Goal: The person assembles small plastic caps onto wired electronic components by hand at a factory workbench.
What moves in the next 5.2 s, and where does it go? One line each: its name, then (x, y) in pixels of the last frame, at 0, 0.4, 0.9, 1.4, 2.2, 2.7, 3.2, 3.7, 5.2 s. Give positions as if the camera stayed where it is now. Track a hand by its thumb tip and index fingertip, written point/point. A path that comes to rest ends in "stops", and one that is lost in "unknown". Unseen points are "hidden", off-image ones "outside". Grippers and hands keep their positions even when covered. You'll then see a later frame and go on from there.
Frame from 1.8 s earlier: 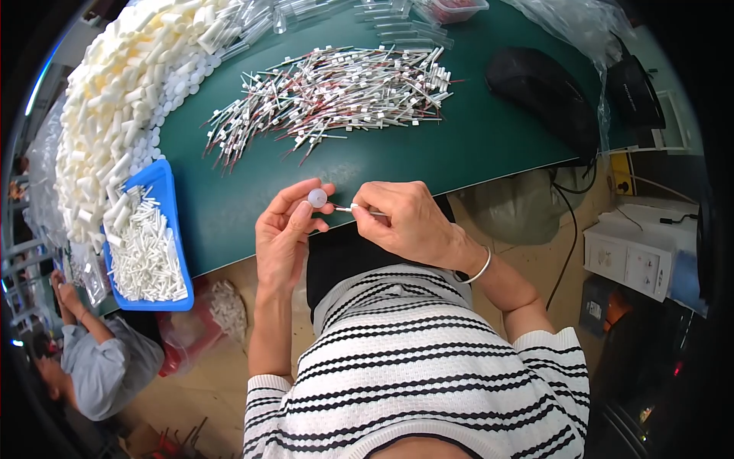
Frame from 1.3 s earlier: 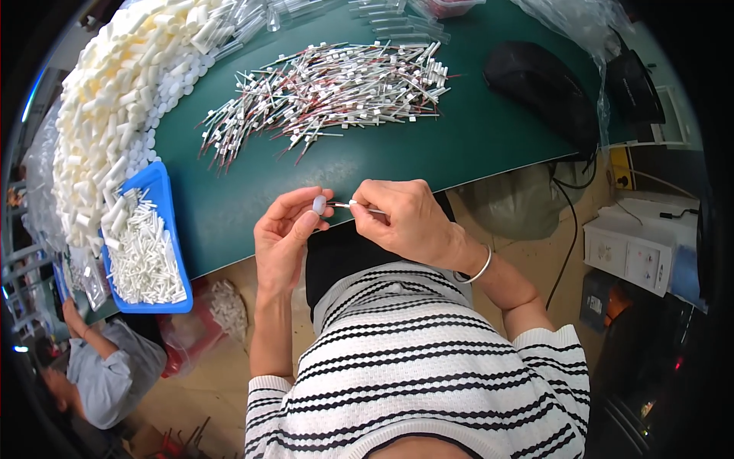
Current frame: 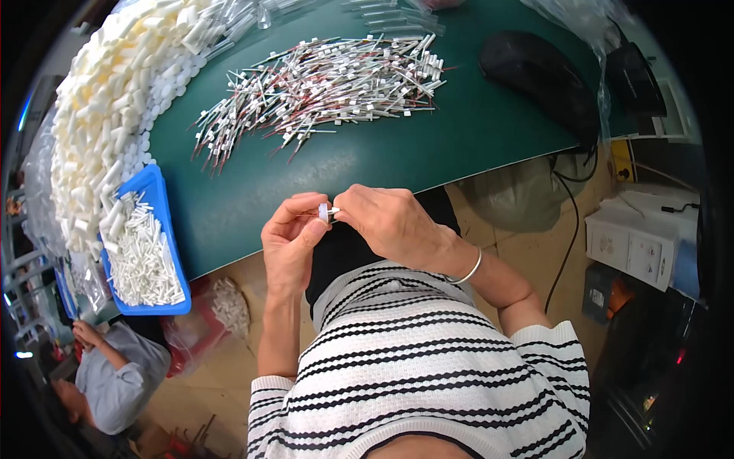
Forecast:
round translucent plastic cap: (325, 212) (326, 226) (314, 226) (325, 226) (325, 168) (314, 184) (345, 167) (372, 154) (354, 178)
red and white wired component: (336, 211) (338, 222) (325, 228) (325, 239) (313, 181) (312, 192) (326, 178) (359, 156) hidden
thin white sleeve: hidden hidden hidden hidden (297, 194) (301, 196) (309, 185) (337, 160) hidden
left hand: (323, 222)/(319, 197) (334, 240)/(324, 212) (326, 238)/(314, 213) (155, 219)/(153, 220) (293, 204)/(294, 190) (299, 204)/(293, 193) (295, 198)/(298, 181) (215, 61)/(217, 49) (325, 206)/(323, 186)
right hand: (342, 216)/(350, 211) (334, 229)/(338, 228) (324, 227)/(315, 223) (333, 228)/(314, 218) (333, 174)/(313, 153) (322, 189)/(310, 173) (334, 168)/(328, 174) (376, 168)/(369, 145) (362, 177)/(347, 167)

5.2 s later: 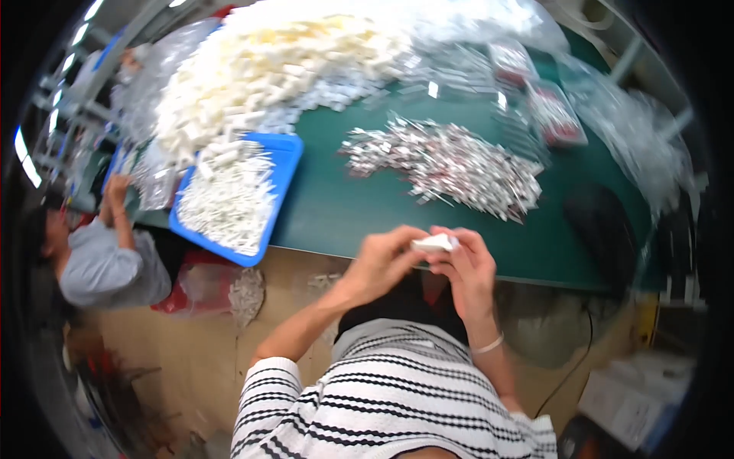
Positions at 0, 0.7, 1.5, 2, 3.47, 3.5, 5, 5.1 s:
round translucent plastic cap: (452, 242) (438, 241) hidden hidden hidden hidden (466, 275) (458, 279)
white foam cylinder: (430, 243) (417, 237) (450, 239) (445, 262) (437, 311) (438, 311) (464, 293) (454, 299)
clear plastic tube: hidden (397, 106) (389, 102) (440, 261) (454, 321) (454, 320) (481, 296) (473, 300)
left hand: (421, 252)/(426, 237) (406, 248)/(415, 224) (387, 111)/(381, 99) (429, 270)/(438, 253) (435, 312)/(433, 312) (436, 311)/(435, 313) (458, 276)/(464, 286) (452, 280)/(460, 283)
right hand: (459, 244)/(451, 232) (437, 249)/(435, 235) (457, 247)/(459, 237) (455, 268)/(456, 261) (445, 313)/(448, 313) (447, 310)/(449, 310) (477, 283)/(451, 300) (462, 297)/(456, 294)

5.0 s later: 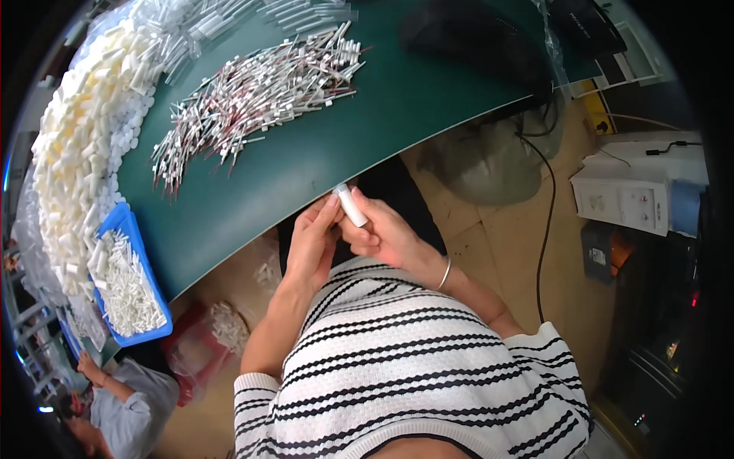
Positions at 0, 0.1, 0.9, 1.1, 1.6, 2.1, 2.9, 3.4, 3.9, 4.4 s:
round translucent plastic cap: (341, 188) (332, 200) (270, 262) hidden hidden hidden hidden hidden hidden hidden
white foam cylinder: (352, 208) (343, 221) (279, 281) hidden hidden hidden hidden hidden hidden hidden
clear plastic tube: (352, 208) (343, 221) (279, 281) hidden hidden hidden hidden hidden hidden hidden
red and white wired component: hidden hidden hidden hidden (278, 158) (276, 179) (252, 195) (289, 209) (277, 215) (267, 222)
round translucent plastic cap: hidden hidden hidden hidden hidden hidden (252, 202) (252, 208) (265, 216) (259, 224)
left hand: (332, 196)/(348, 200) (324, 207)/(339, 201) (266, 269)/(275, 265) (251, 286)/(246, 278) (250, 181)/(246, 166) (223, 186)/(218, 182) (243, 199)/(255, 187) (241, 214)/(247, 191) (258, 224)/(262, 202) (261, 233)/(253, 213)
right hand: (359, 188)/(344, 224) (349, 215)/(342, 215) (292, 275)/(262, 245) (270, 157)/(270, 151) (301, 153)/(304, 149) (286, 180)/(278, 169) (254, 202)/(259, 211) (293, 211)/(302, 213) (285, 220)/(289, 218) (270, 230)/(258, 222)

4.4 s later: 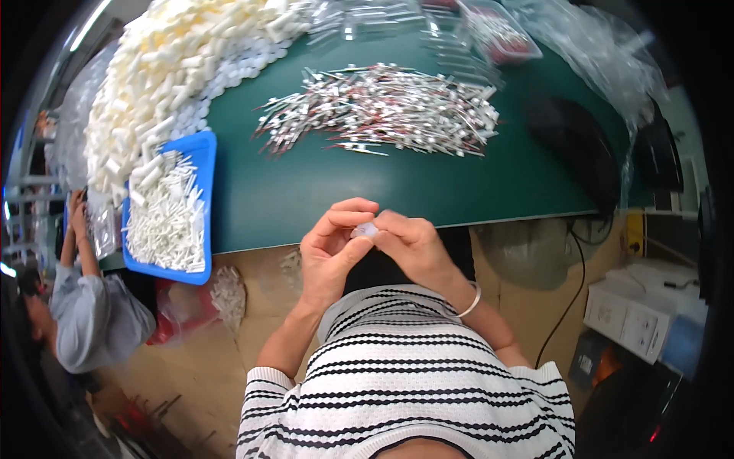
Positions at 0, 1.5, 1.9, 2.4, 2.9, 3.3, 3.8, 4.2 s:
red and white wired component: (374, 232) (362, 210) (368, 206) (374, 203) (380, 187) (385, 187) (401, 208) (409, 206)
round translucent plastic cap: (366, 231) (368, 203) (375, 197) (382, 190) (390, 184) (395, 184) (407, 203) (398, 208)
thin white sleeve: hidden (351, 211) (361, 209) (355, 214) (360, 187) (366, 190) (376, 213) hidden
white foam cylinder: hidden hidden hidden hidden hidden (264, 146) (374, 208) (374, 213)
left hand: (367, 240)/(366, 218) (350, 219)/(348, 206) (352, 218)/(360, 208) (353, 221)/(349, 205) (170, 136)/(171, 126) (258, 163)/(257, 153) (360, 219)/(369, 205) (364, 224)/(369, 202)
right hand: (373, 240)/(362, 227) (377, 201)/(367, 194) (375, 197)/(378, 212) (380, 195)/(374, 204) (394, 192)/(379, 177) (402, 183)/(388, 180) (413, 200)/(401, 198) (398, 213)/(396, 205)

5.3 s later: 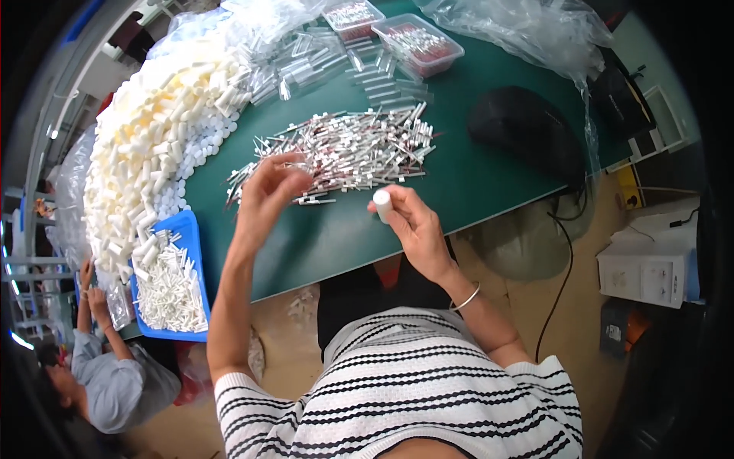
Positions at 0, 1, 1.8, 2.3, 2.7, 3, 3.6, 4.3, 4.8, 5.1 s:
round translucent plastic cap: hidden (369, 277) (373, 298) (401, 250) (401, 249) (400, 249) (385, 262) (363, 278) (311, 308) hidden
white foam cylinder: (383, 204) (351, 284) (372, 316) (398, 268) (402, 266) (407, 264) (390, 281) (367, 298) (314, 325) hidden
clear plastic tube: (296, 168) (347, 286) (372, 316) (398, 268) (402, 266) (407, 264) (390, 281) (367, 298) (314, 325) hidden
red and white wired component: (312, 201) (312, 201) (312, 201) (312, 201) (312, 201) (312, 201) (312, 201) (312, 201) (312, 201) (317, 217)
left hand: (298, 176)/(299, 159) (340, 291)/(346, 282) (371, 306)/(377, 305) (395, 259)/(406, 262) (392, 252)/(408, 252) (394, 251)/(404, 252) (379, 268)/(393, 262) (360, 287)/(375, 281) (306, 317)/(315, 303) (295, 320)/(285, 309)
right hand: (383, 212)/(381, 197) (370, 290)/(365, 275) (384, 295)/(386, 284) (408, 266)/(387, 277) (410, 255)/(395, 275) (414, 250)/(400, 273) (401, 286)/(398, 271) (375, 308)/(367, 272) (334, 304)/(316, 272) (346, 214)/(344, 212)

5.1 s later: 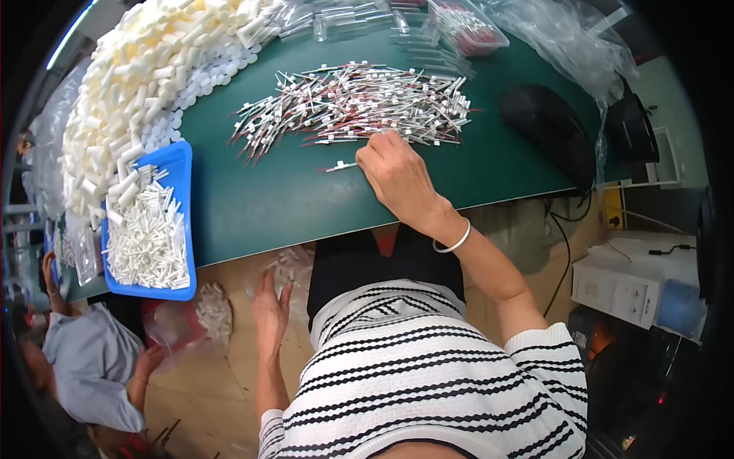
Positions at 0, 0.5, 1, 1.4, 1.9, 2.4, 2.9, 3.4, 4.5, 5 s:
red and white wired component: (341, 165) (344, 203) (355, 185) (356, 181) (365, 184) (371, 213) (369, 215) (353, 216) (335, 188) (341, 191)
round translucent plastic cap: hidden hidden hidden (216, 116) (245, 129) (326, 199) (332, 205) (345, 214) (343, 179) (347, 185)
thin white sleeve: hidden hidden hidden hidden hidden hidden hidden hidden (276, 193) (314, 203)
left hand: (284, 281)/(274, 268) (328, 213)/(329, 205) (188, 105)/(181, 101) (188, 119)/(187, 111) (248, 142)/(246, 123) (311, 202)/(323, 180) (321, 209)/(327, 185) (341, 223)/(342, 204) (253, 193)/(252, 183) (312, 213)/(312, 200)
right hand: (372, 168)/(371, 165) (358, 208)/(361, 199) (356, 189)/(353, 188) (359, 184)/(358, 190) (364, 192)/(367, 198) (373, 217)/(382, 223) (372, 221)/(381, 226) (353, 221)/(354, 216) (353, 187)/(338, 170) (353, 197)/(343, 175)

